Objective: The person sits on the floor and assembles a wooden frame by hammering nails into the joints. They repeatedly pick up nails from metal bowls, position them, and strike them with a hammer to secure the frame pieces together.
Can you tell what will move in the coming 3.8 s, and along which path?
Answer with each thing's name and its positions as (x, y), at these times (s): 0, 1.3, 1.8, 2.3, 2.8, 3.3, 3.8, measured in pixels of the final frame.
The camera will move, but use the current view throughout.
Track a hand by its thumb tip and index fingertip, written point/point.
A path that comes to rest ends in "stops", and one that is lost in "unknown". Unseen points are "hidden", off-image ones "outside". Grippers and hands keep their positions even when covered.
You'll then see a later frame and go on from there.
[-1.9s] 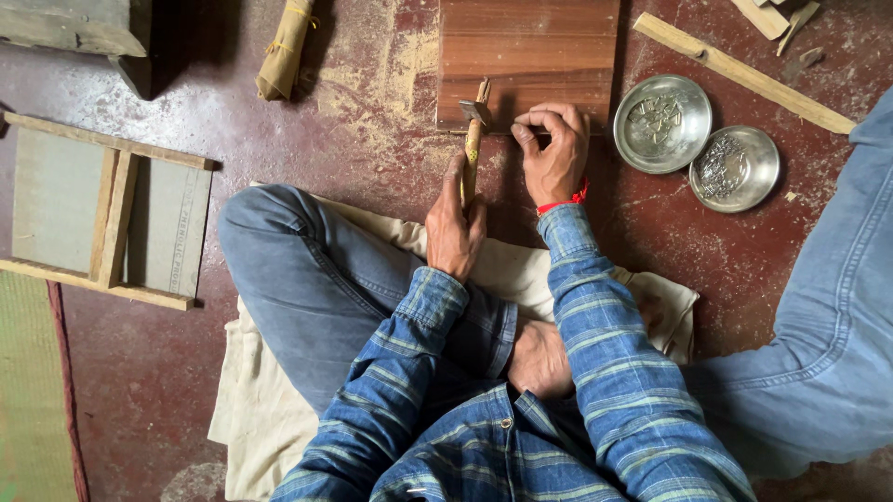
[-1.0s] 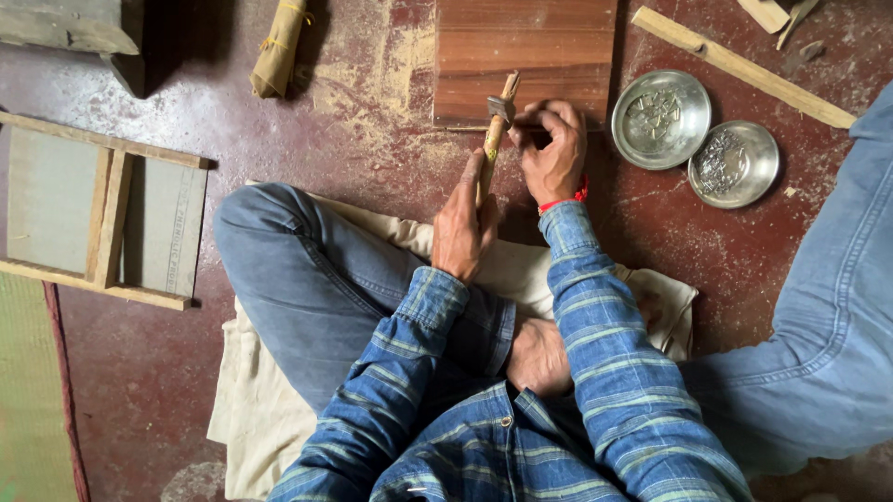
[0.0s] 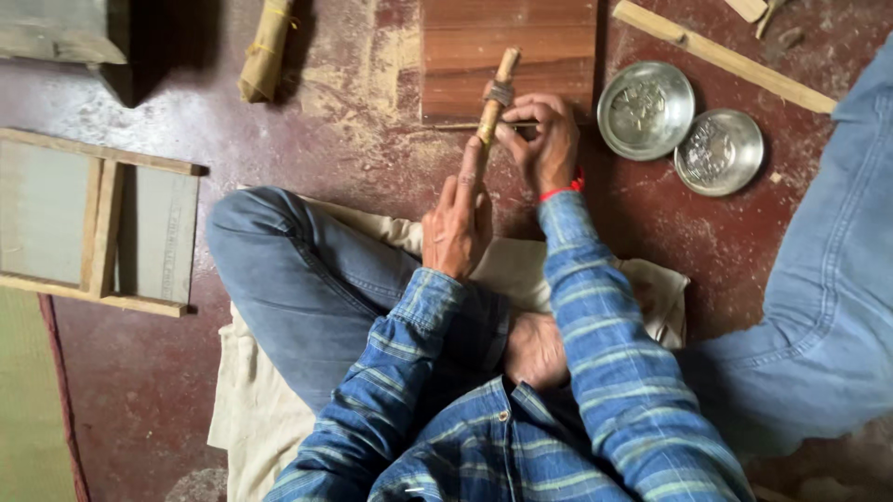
small hammer with wooden handle: (486, 128) (482, 162) (474, 142) (451, 218) (415, 205) (432, 215) (432, 215)
wooden frame with red-brown panel: (508, 45) (508, 45) (508, 45) (508, 45) (508, 45) (503, 16) (503, 26)
left hand: (486, 200)/(473, 157) (476, 207)/(471, 157) (477, 208)/(455, 161) (469, 248)/(441, 225) (425, 217)/(383, 181) (456, 118)/(420, 112) (455, 106)/(437, 108)
right hand: (506, 132)/(514, 126) (527, 132)/(545, 119) (527, 133)/(547, 124) (533, 132)/(543, 117) (541, 143)/(553, 117) (539, 151)/(577, 101) (548, 151)/(579, 100)

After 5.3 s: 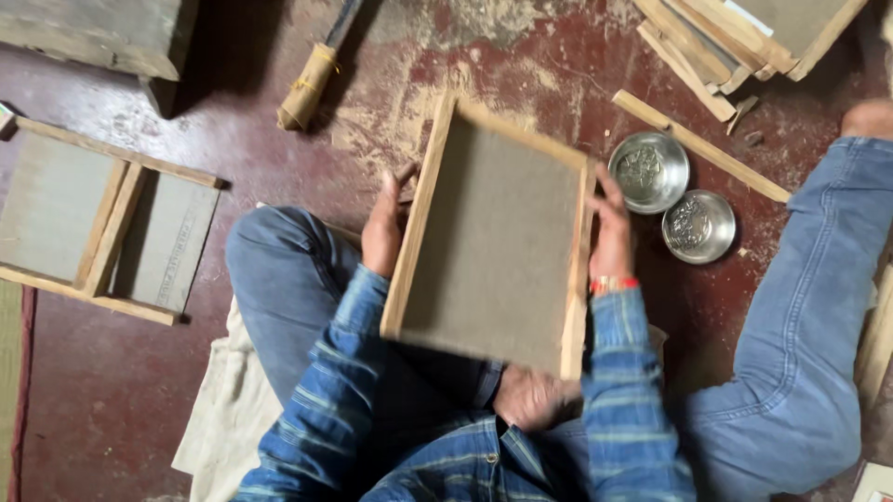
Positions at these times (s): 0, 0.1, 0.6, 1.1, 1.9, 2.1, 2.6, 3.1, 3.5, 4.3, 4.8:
wooden frame with red-brown panel: (494, 237) (504, 188) (520, 99) (510, 100) (510, 100) (510, 100) (510, 100) (510, 100) (510, 100) (501, 95) (528, 124)
short wooden strip: hidden hidden hidden hidden (502, 175) (497, 173) (495, 181) (500, 183) (497, 180) (487, 176) (523, 202)
left hand: (402, 191)/(416, 178) (428, 185)/(426, 165) (456, 70)/(450, 51) unknown
right hand: (598, 205)/(597, 177) (599, 159)/(611, 126) (541, 193)/(550, 177) (544, 189)/(554, 180) (553, 198)/(562, 178) (548, 197)/(555, 173) (547, 202)/(554, 186) (550, 202)/(553, 184) (550, 201)/(551, 183) (510, 204)/(532, 160) (562, 193)/(574, 185)

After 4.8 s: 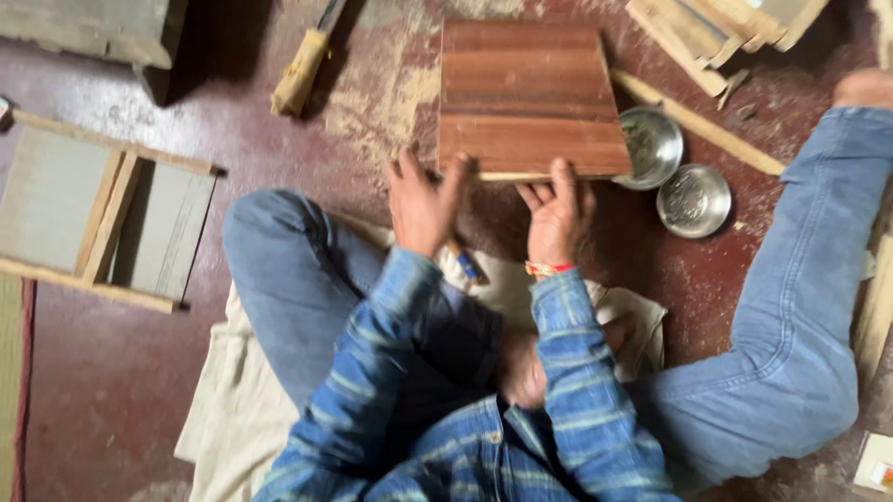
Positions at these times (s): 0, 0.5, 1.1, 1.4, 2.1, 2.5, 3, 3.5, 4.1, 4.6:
wooden frame with red-brown panel: (527, 100) (504, 85) (505, 88) (501, 90) (504, 92) (502, 99) (513, 83) stops
short wooden strip: (523, 177) (495, 163) (489, 163) (487, 167) (490, 171) (493, 170) (495, 169) (508, 170) (503, 163) (495, 168)
left hand: (464, 154)/(424, 139) (439, 140)/(423, 122) (437, 152)/(423, 123) (435, 151)/(419, 123) (433, 153)/(421, 130) (431, 154)/(420, 129) (485, 181)/(496, 160) (507, 185)/(517, 162) (451, 159)/(454, 156) (434, 152)/(443, 147)
right hand: (562, 169)/(573, 162) (551, 168)/(547, 159) (539, 164)/(541, 173) (540, 166)/(550, 178) (568, 168)/(570, 165) (565, 175)/(567, 170) (591, 139)/(593, 140) (594, 120)/(594, 124) (590, 127)/(592, 129) (586, 130)/(589, 129)

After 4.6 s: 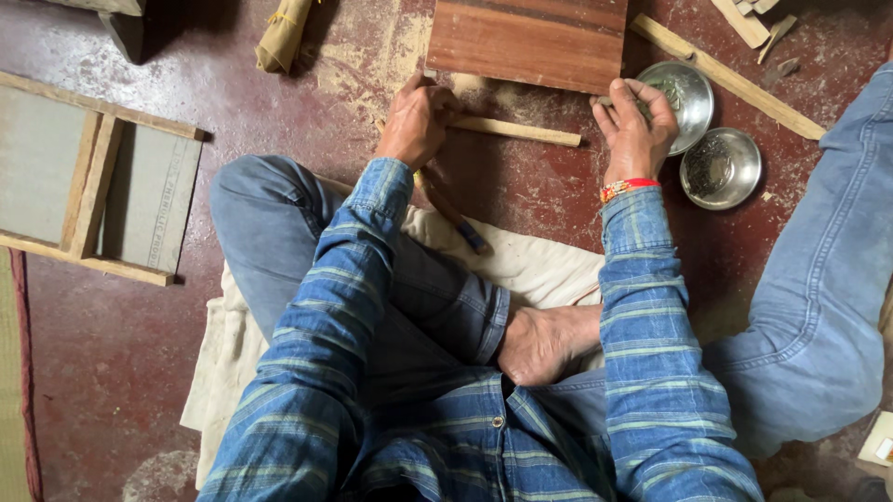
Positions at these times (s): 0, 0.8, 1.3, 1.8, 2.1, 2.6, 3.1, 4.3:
wooden frame with red-brown panel: (527, 28) (532, 59) (535, 68) (533, 73) (534, 75) stops
left hand: (442, 110)/(452, 104) (440, 116)/(435, 96) (438, 117)/(433, 94) (435, 108)/(431, 88) (438, 115)/(433, 93) stops
right hand: (619, 85)/(623, 84) (601, 133)/(611, 118) (599, 135)/(611, 120) (574, 157)/(605, 127) (577, 153)/(605, 127) stops

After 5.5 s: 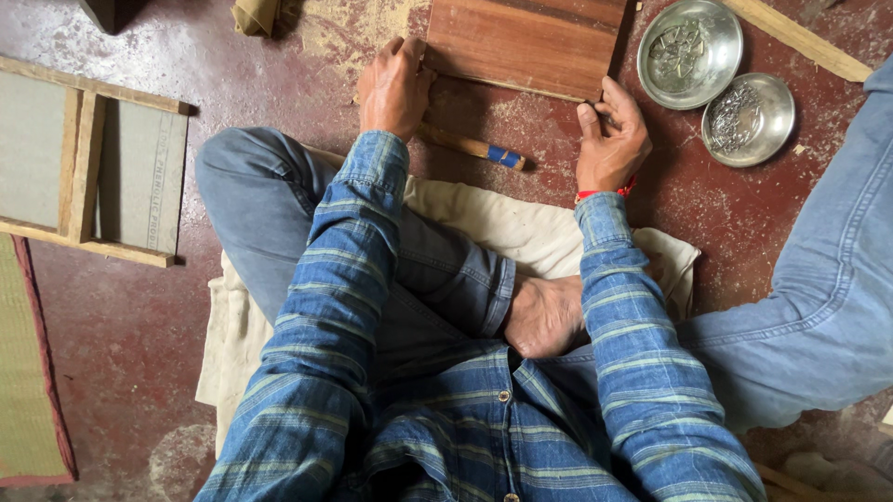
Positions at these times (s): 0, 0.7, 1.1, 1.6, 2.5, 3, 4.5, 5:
smaller steel bowl of nails: (748, 120) (748, 120) (748, 120) (768, 98) (661, 123) stops
left hand: (429, 73)/(419, 54) (477, 87)/(489, 69) (505, 122)/(518, 97) (520, 124)/(541, 82) (517, 113)/(533, 73) (511, 105)/(527, 71) (426, 66)/(436, 46) (424, 63)/(433, 44)
right hand: (582, 109)/(609, 81) (562, 101)/(563, 90) (573, 104)/(565, 94) (723, 95)/(736, 88) (629, 134)/(644, 117) (601, 114)/(625, 86) (577, 107)/(594, 74) (575, 108)/(595, 74)

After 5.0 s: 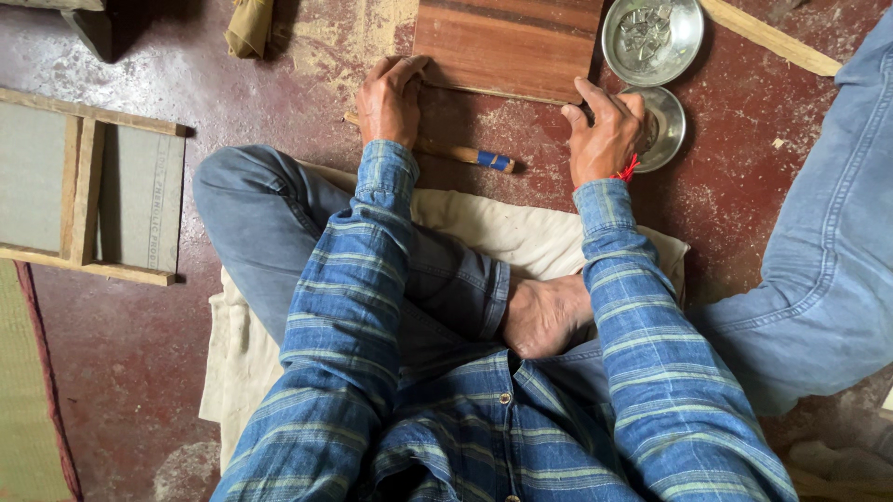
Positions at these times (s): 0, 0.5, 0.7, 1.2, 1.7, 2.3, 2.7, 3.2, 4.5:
small hammer with wooden handle: (430, 146) (430, 146) (430, 146) (430, 146) (430, 146) (430, 146) (430, 146) (430, 146) (405, 136)
left hand: (413, 76)/(421, 57) (413, 76)/(421, 56) (413, 76)/(421, 56) (414, 75)/(422, 57) (416, 76)/(422, 56) (416, 76)/(422, 57) (417, 78)/(423, 58) (415, 78)/(421, 58) (445, 139)/(431, 142)
right hand: (562, 114)/(580, 80) (565, 112)/(580, 80) (565, 112)/(581, 80) (582, 116)/(598, 88) (618, 141)/(636, 133) (630, 139)/(638, 140) (663, 133)/(668, 133) (639, 125)/(648, 122) (435, 74)/(447, 74)

